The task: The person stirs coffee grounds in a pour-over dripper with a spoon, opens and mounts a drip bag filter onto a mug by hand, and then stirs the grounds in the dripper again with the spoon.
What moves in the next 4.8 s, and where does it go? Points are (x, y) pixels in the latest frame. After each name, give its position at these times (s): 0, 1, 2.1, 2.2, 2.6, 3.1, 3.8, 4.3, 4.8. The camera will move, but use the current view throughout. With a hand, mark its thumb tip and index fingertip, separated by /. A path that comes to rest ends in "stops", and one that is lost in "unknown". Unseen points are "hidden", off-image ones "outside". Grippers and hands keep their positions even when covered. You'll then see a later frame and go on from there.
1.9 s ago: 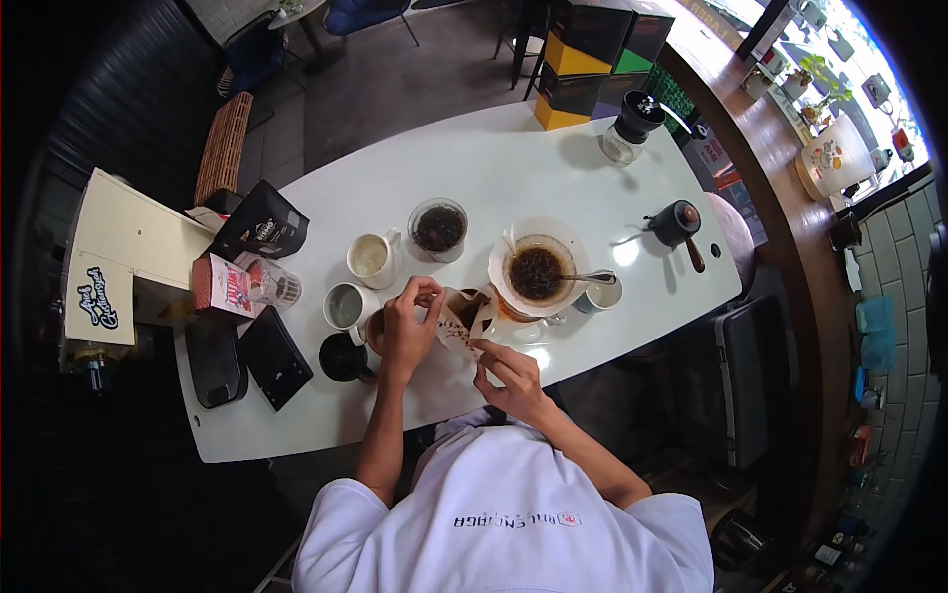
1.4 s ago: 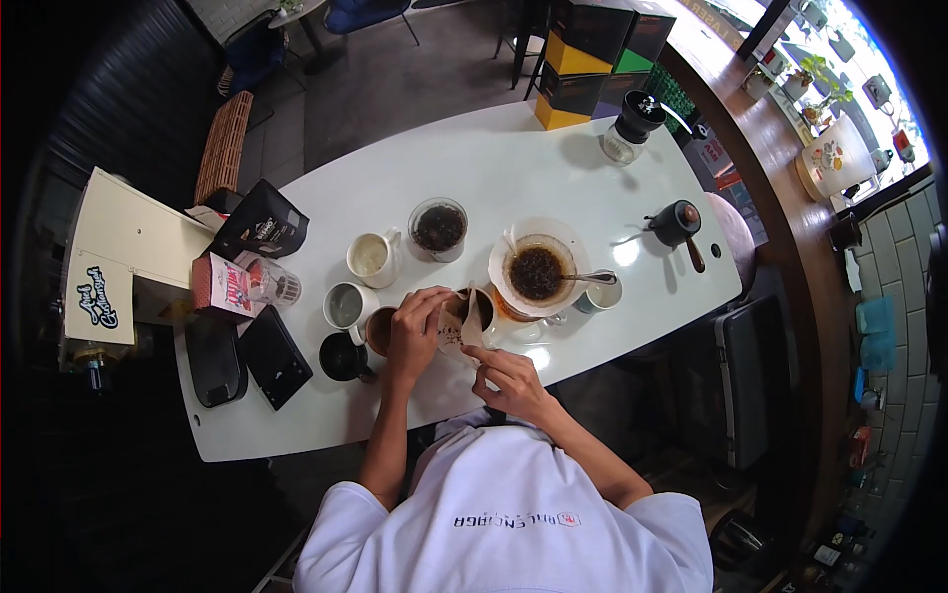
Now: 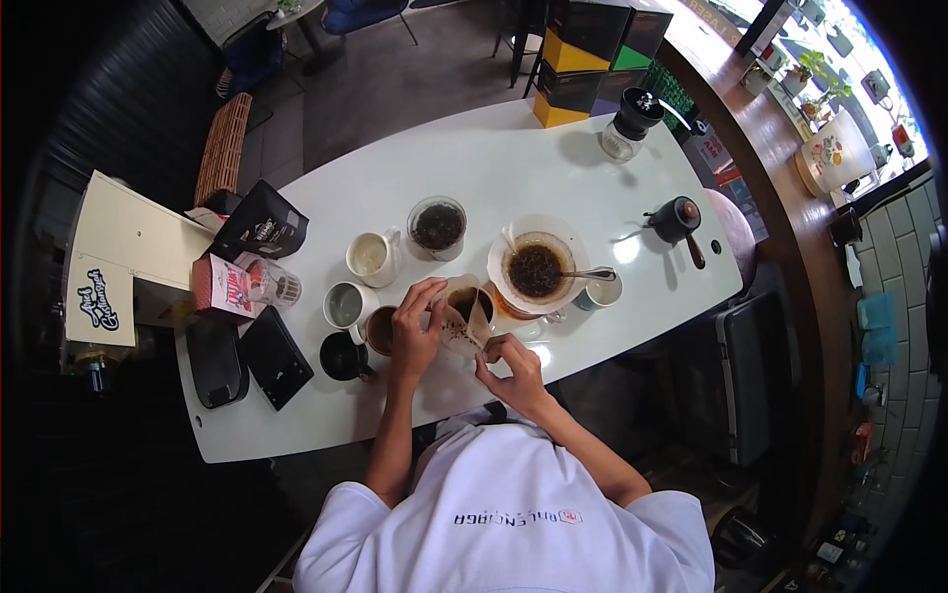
left hand: (442, 299)/(445, 281) (440, 305)/(440, 286) (438, 305)/(440, 285) (436, 307)/(439, 284) (425, 311)/(441, 281) (424, 318)/(459, 279) (428, 318)/(473, 274) stops
right hand: (479, 358)/(492, 358) (485, 340)/(494, 333) (501, 327)/(504, 329) (503, 327)/(506, 329) (506, 324)/(507, 328) (501, 322)/(502, 327) (502, 315)/(497, 333) stops

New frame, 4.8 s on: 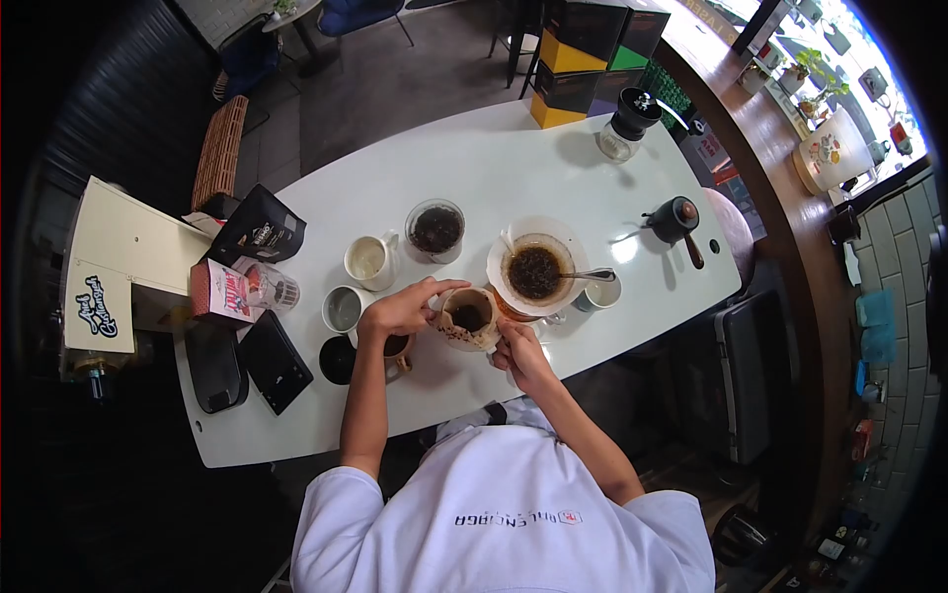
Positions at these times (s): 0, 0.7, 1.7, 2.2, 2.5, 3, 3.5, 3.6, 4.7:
left hand: (424, 318)/(470, 283) (426, 308)/(450, 277) (481, 285)/(477, 285) (472, 297)/(475, 290) (483, 294)/(481, 293) (459, 305)/(477, 288) (469, 282)/(466, 274) (456, 282)/(456, 269) (468, 353)/(462, 342)
right hand: (501, 315)/(497, 330) (502, 317)/(496, 337) (505, 310)/(487, 325) (502, 309)/(483, 323) (502, 310)/(483, 322) (502, 310)/(486, 324) (507, 314)/(493, 334) (508, 315)/(494, 336) (503, 354)/(514, 358)

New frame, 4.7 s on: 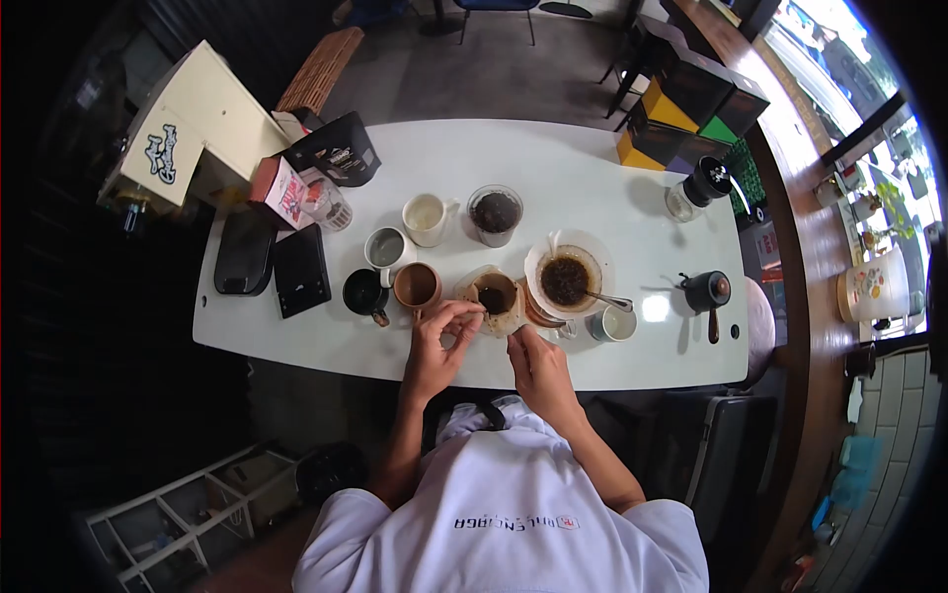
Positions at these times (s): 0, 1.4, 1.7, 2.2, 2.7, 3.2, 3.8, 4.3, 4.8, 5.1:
metal spoon: (603, 298) (603, 298) (603, 298) (603, 298) (603, 298) (603, 298) (606, 298) (604, 287) (602, 280) (603, 278)
left hand: (481, 325)/(480, 314) (470, 331)/(450, 332) (479, 328)/(453, 323) (472, 330)/(445, 325) (472, 334)/(445, 327) (467, 336)/(444, 329) (533, 321)/(503, 271) (565, 323)/(526, 259) (567, 315)/(557, 282) (572, 312)/(559, 281)
right hand: (511, 339)/(518, 347) (512, 373)/(522, 376) (510, 360)/(515, 362) (533, 359)/(539, 361) (607, 369)/(606, 358) (661, 307)/(665, 309) (618, 307)/(636, 322) (619, 285)/(627, 299) (615, 275)/(622, 288) (619, 273)/(628, 289)

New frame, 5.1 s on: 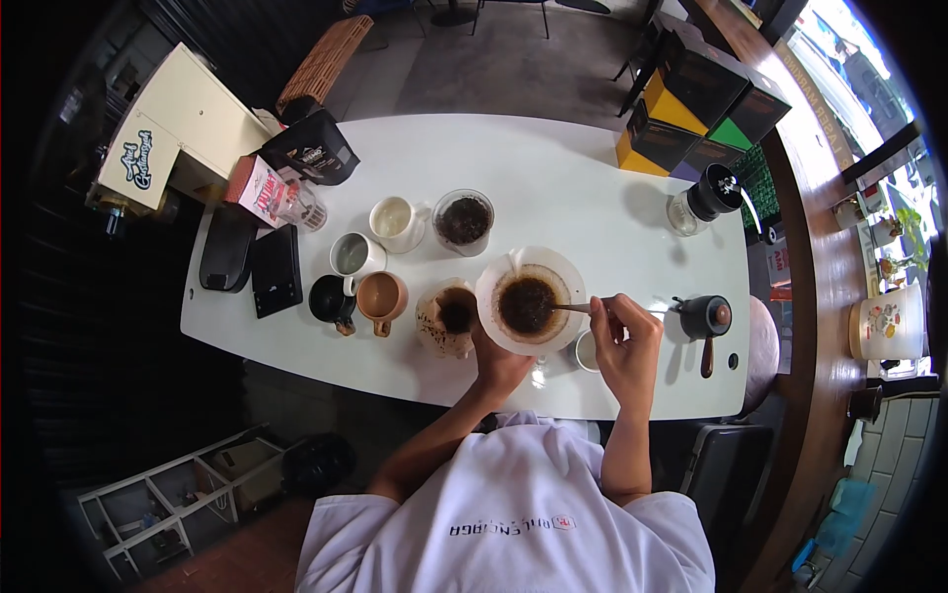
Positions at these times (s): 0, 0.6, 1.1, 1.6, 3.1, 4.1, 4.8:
right hand: (590, 301)/(600, 320) (609, 279)/(603, 309) (621, 282)/(615, 308) (591, 307)/(592, 298) (593, 311)/(593, 303) (583, 287)/(578, 295) (580, 290)/(577, 294)

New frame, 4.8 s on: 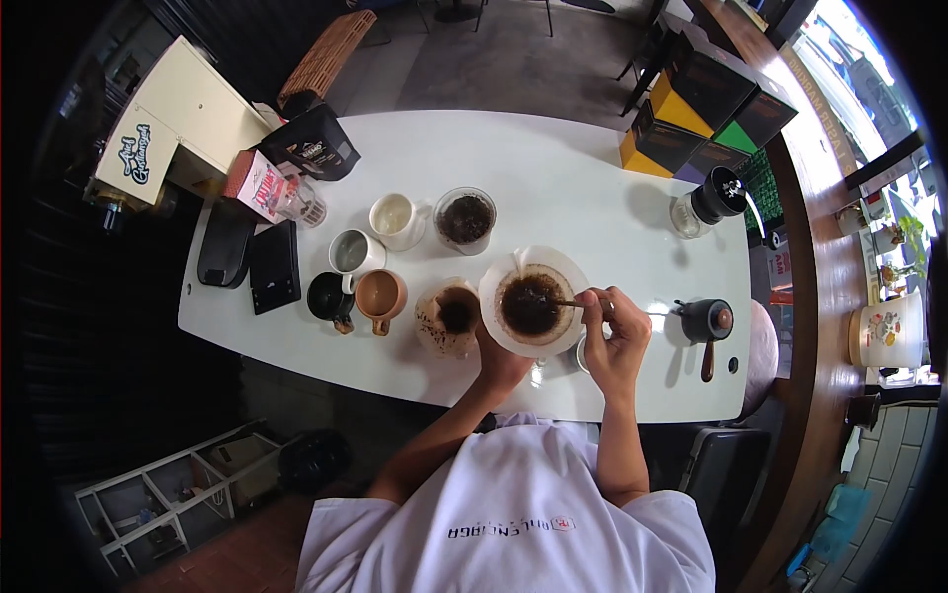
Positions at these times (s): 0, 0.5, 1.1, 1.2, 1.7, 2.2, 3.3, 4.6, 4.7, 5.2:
metal spoon: (567, 304) (568, 306) (571, 306) (573, 302) (570, 304) (577, 298) (585, 302) (589, 294) (588, 294) (577, 302)
right hand: (583, 293)/(580, 297) (580, 301)/(582, 295) (587, 299)/(585, 299) (595, 296)/(593, 294) (587, 300)/(585, 293) (595, 299)/(594, 289) (619, 314)/(617, 302) (638, 298)/(625, 292) (638, 297)/(625, 291) (639, 312)/(624, 304)

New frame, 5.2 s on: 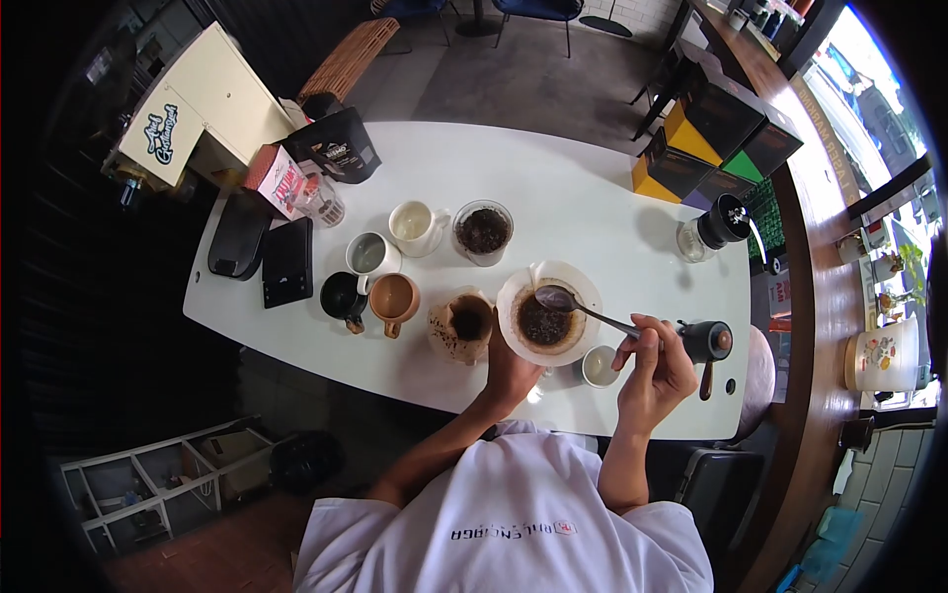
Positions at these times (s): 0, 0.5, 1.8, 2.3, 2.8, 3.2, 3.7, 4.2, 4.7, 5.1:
metal spoon: (590, 313) (484, 340) (473, 336) (476, 332) (473, 332) (461, 341) (462, 341) (466, 342) (468, 341) (472, 337)
left hand: (560, 348)/(541, 304) (451, 362)/(410, 314) (470, 382)/(457, 378) (472, 376)/(461, 370) (473, 376)/(465, 368) (470, 375)/(465, 366) stops
right hand: (647, 325)/(633, 317) (507, 373)/(499, 352) (487, 371)/(477, 338) (489, 365)/(480, 334) (486, 367)/(478, 336) (474, 364)/(465, 347) (474, 365)/(466, 348) (476, 366)/(470, 351) (484, 369)/(473, 353) (491, 372)/(479, 344)

